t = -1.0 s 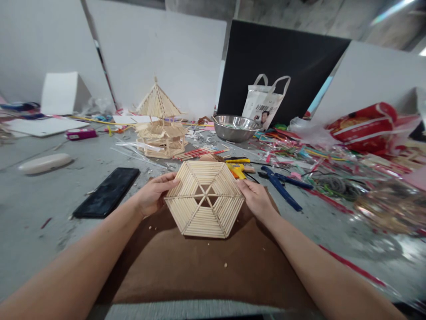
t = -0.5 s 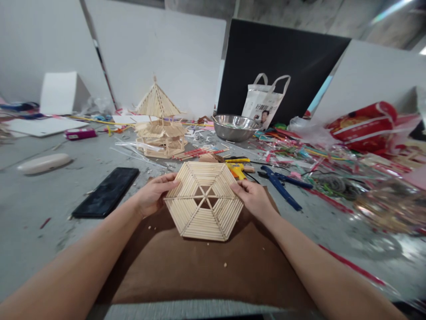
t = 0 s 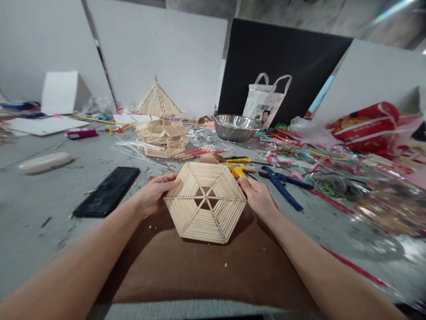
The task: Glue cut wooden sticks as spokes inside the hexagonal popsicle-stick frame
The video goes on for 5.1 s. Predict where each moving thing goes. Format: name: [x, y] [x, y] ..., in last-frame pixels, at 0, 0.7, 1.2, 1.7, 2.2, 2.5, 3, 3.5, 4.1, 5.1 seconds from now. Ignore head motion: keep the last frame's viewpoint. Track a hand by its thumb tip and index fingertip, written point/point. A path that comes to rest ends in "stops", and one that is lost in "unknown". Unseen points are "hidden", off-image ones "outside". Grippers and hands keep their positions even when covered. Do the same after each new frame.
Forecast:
hexagonal popsicle-stick frame: [206, 200] [203, 198] [202, 197] [199, 188] [192, 174] [197, 177] [207, 186] [206, 191] stops
left hand: [182, 183]/[189, 176] [182, 183]/[189, 175] [181, 182]/[187, 175] [178, 178]/[182, 172] [170, 171]/[171, 165] [174, 173]/[176, 168] [183, 179]/[186, 171] [184, 181]/[187, 174] stops
right hand: [240, 178]/[236, 189] [232, 187]/[230, 186] [241, 178]/[240, 181] [248, 176]/[250, 182] [247, 184]/[252, 197] [227, 192]/[227, 184] [228, 192]/[225, 189] [241, 181]/[240, 182] [234, 189]/[233, 189] [250, 175]/[251, 177]

